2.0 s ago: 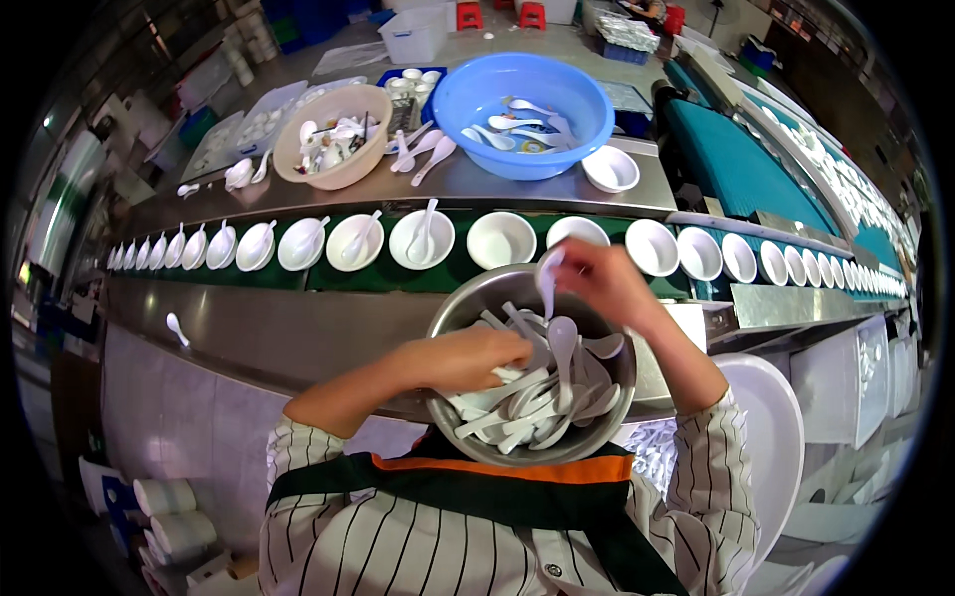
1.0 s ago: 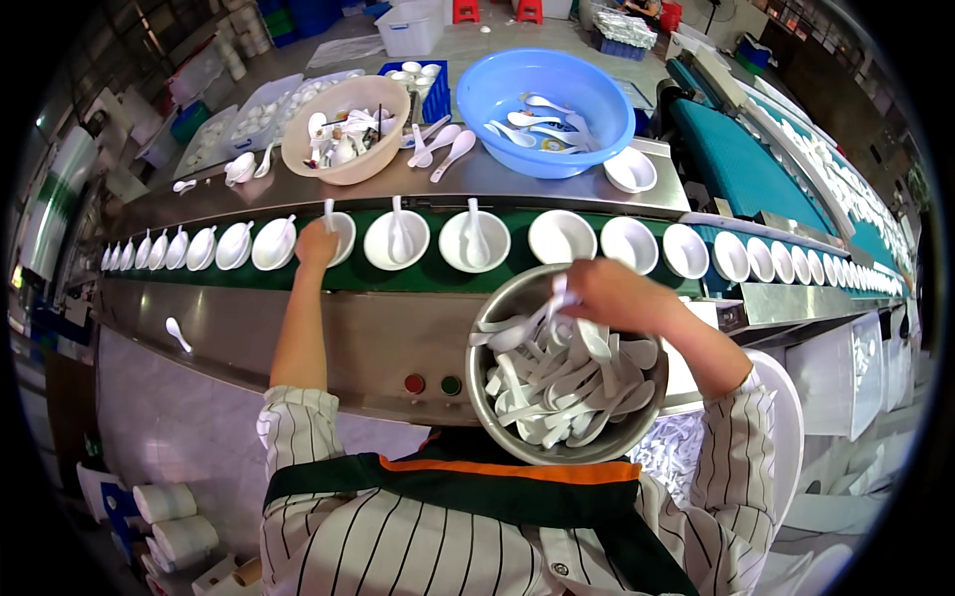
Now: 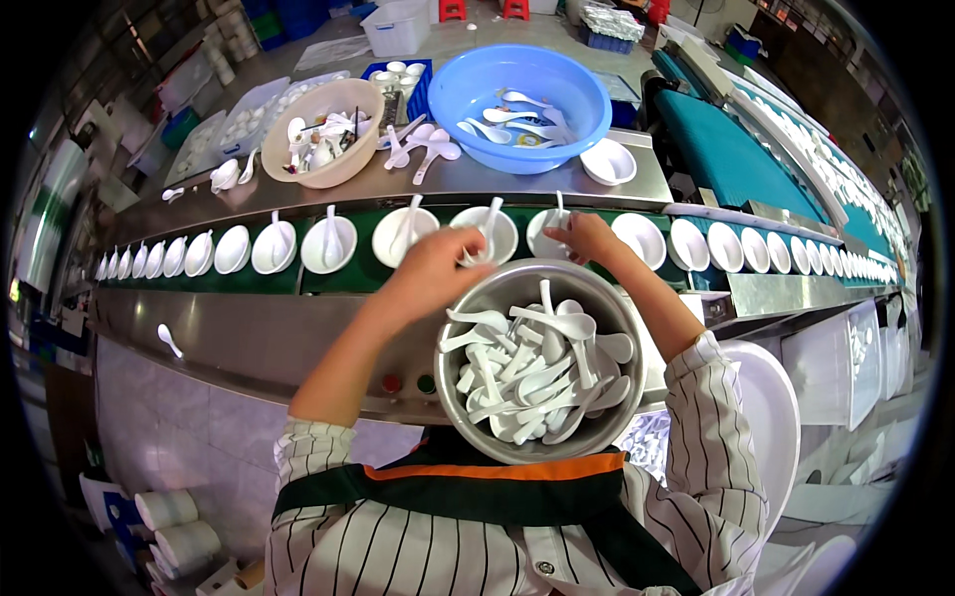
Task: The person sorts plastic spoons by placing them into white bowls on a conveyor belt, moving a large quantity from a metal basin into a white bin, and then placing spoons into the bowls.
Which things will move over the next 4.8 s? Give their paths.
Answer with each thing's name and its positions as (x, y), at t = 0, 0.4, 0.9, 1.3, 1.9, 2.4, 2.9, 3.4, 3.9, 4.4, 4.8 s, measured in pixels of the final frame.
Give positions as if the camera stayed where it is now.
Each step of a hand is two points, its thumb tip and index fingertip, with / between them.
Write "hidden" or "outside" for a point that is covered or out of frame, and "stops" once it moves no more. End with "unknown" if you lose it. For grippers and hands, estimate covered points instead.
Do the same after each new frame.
white plastic spoon: (560, 221) (522, 231) (522, 231) (522, 231) (522, 231) (522, 231) (522, 231) hidden hidden hidden hidden
white plastic spoon: hidden hidden (536, 207) (508, 212) (508, 212) (508, 212) (508, 212) (508, 212) hidden hidden hidden
white plastic spoon: hidden hidden (486, 301) (531, 257) (580, 191) (575, 222) (575, 222) (575, 222) (575, 222) (575, 222) hidden
white plastic spoon: hidden hidden hidden hidden hidden (580, 286) (606, 232) (529, 225) (481, 228) stops
white plastic spoon: hidden hidden hidden hidden hidden hidden (585, 308) (619, 227) stops
white plastic spoon: hidden hidden hidden hidden hidden hidden hidden hidden (582, 233) (568, 220) (561, 220)
white plastic spoon: hidden hidden hidden hidden hidden hidden hidden hidden (539, 343) (649, 229) (621, 233)
left hand: (482, 272)/(474, 257) (479, 343)/(477, 344) (461, 313)/(452, 303) (508, 263)/(499, 252) (559, 325)/(569, 318) (543, 305)/(539, 296) (578, 256)/(575, 255) (510, 223)/(493, 213) (567, 242)/(564, 256) (572, 213)/(576, 223) (587, 293)/(587, 276)
right hand: (547, 229)/(571, 238) (545, 329)/(547, 305) (541, 212)/(538, 201) (553, 215)/(552, 203) (577, 209)/(580, 212) (620, 244)/(582, 237) (597, 278)/(570, 237) (626, 219)/(641, 191) (568, 366)/(567, 333) (654, 206)/(656, 204) (618, 322)/(626, 313)

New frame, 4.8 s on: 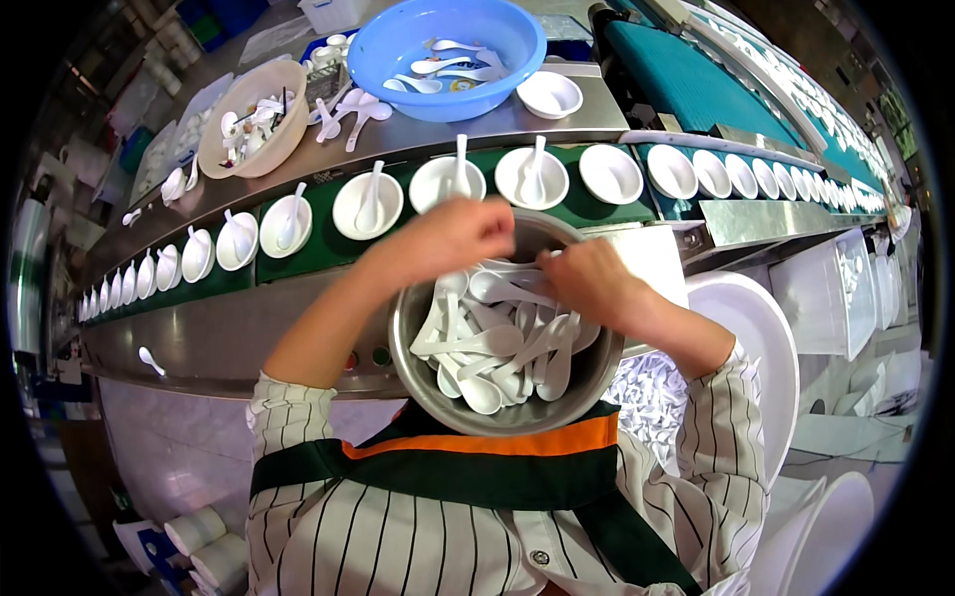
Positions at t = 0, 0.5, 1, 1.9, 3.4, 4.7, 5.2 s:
bunch of white spoons: hidden (541, 267) (525, 198) (441, 143) (453, 150) (562, 165) hidden
left hand: (499, 248)/(499, 228) (500, 287)/(516, 270) (533, 228)/(531, 223) (448, 139)/(452, 144) (456, 152)/(449, 161) (563, 148)/(571, 166) (506, 337)/(498, 285)
right hand: (545, 275)/(556, 264) (559, 144)/(558, 137) (549, 175)/(537, 162) (545, 146)/(535, 139) (578, 156)/(585, 141) (579, 170)/(581, 139) (541, 227)/(530, 212)

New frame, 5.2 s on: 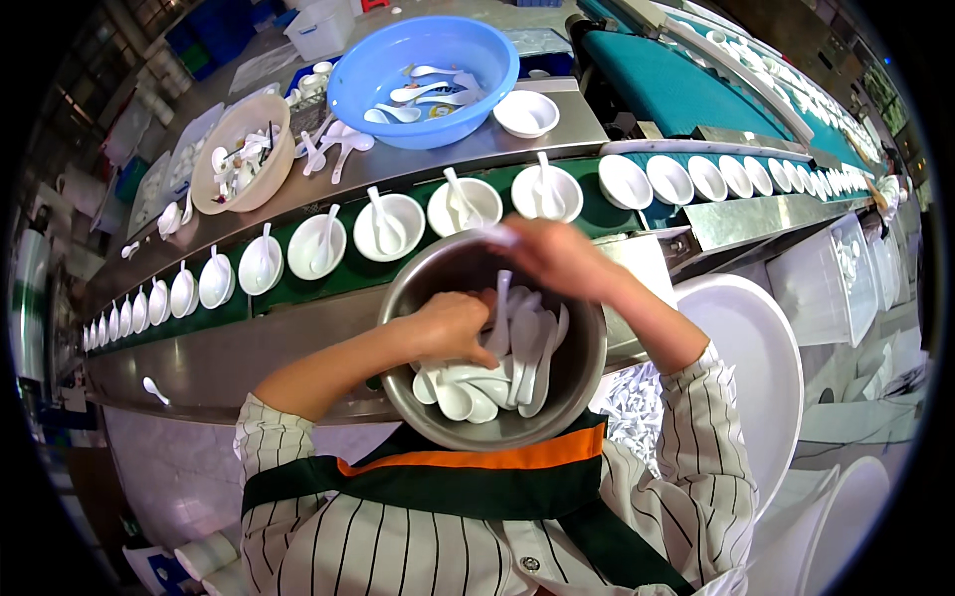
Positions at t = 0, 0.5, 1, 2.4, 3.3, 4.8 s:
bunch of white spoons: hidden (493, 334) (559, 168) hidden hidden hidden
bunch of white spoons: hidden hidden (479, 334) (393, 203) (313, 200) (455, 198)
left hand: (487, 361)/(478, 310) (464, 388)/(464, 345) (459, 353)/(456, 338) (391, 216)/(386, 207) (318, 219)/(309, 214) (447, 208)/(447, 196)
right hand: (515, 251)/(503, 236) (523, 366)/(510, 326) (559, 173)/(566, 169) (474, 325)/(463, 311) (487, 335)/(459, 303) (573, 192)/(582, 192)

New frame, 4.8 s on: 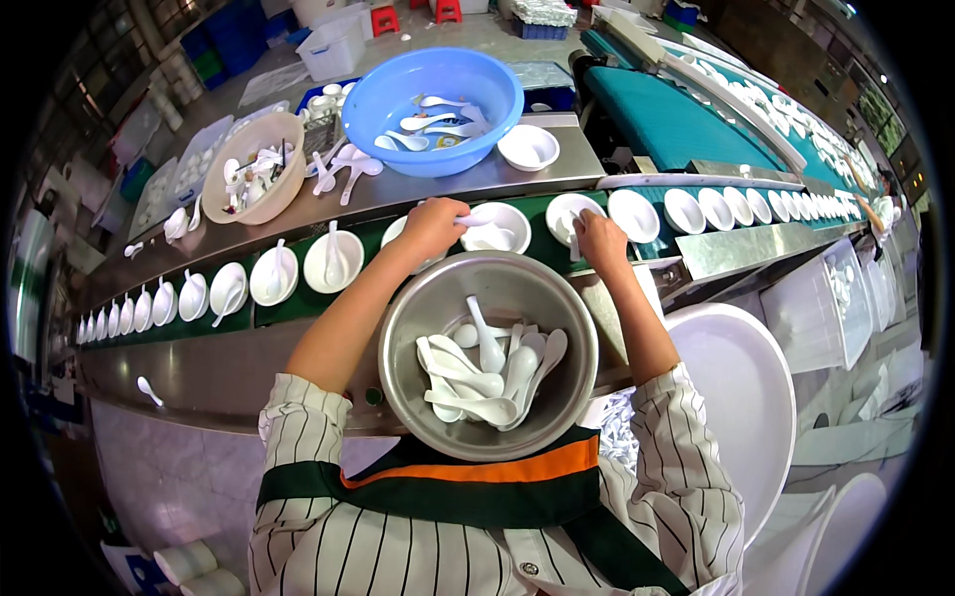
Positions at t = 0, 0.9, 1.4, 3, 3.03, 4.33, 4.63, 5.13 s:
bunch of white spoons: hidden hidden (481, 391) (508, 361) (507, 362) (519, 310) (477, 286) (497, 306)
white plastic spoon: hidden hidden hidden hidden hidden hidden (559, 277) (578, 178)
left hand: (464, 230)/(464, 220) (501, 281)/(512, 230) (449, 400)/(461, 383) (487, 400)/(499, 379) (487, 400)/(499, 380) (501, 320)/(510, 303) (469, 295)/(473, 278) (481, 311)/(485, 300)
right hand: (579, 220)/(587, 220) (601, 185)/(599, 183) (533, 318)/(503, 287) (535, 183)/(556, 192) (538, 181)/(559, 190) (524, 332)/(497, 268) (566, 295)/(549, 256) (572, 194)/(584, 190)

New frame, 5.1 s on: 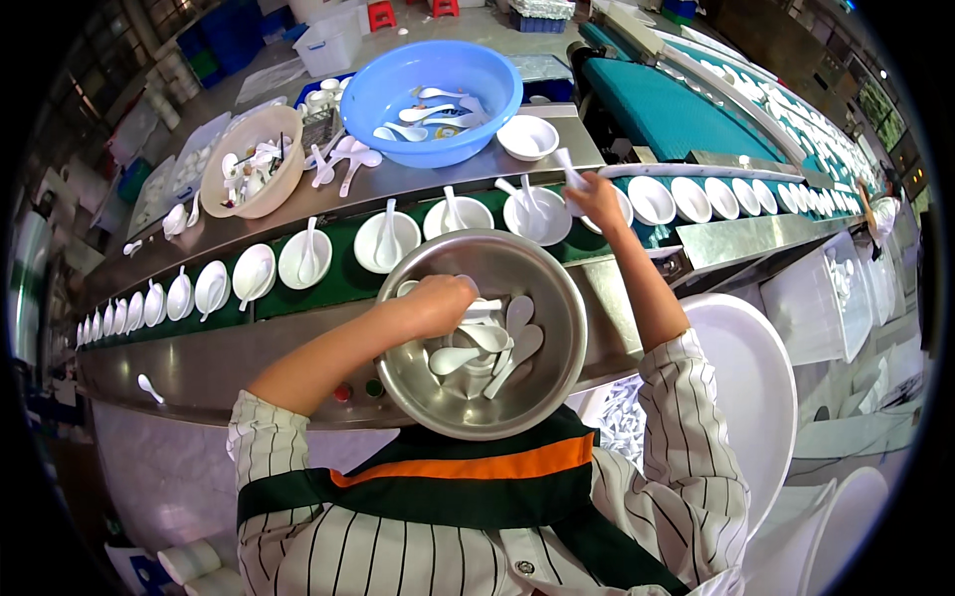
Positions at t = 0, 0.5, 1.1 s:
bunch of white spoons: (477, 313) (493, 365) (479, 293)
white plastic spoon: (571, 171) (607, 181) (533, 211)
left hand: (459, 319)/(465, 306) (465, 388)/(473, 361) (467, 321)/(465, 305)
right hand: (565, 189)/(580, 185) (602, 189)/(610, 190) (493, 313)/(475, 291)

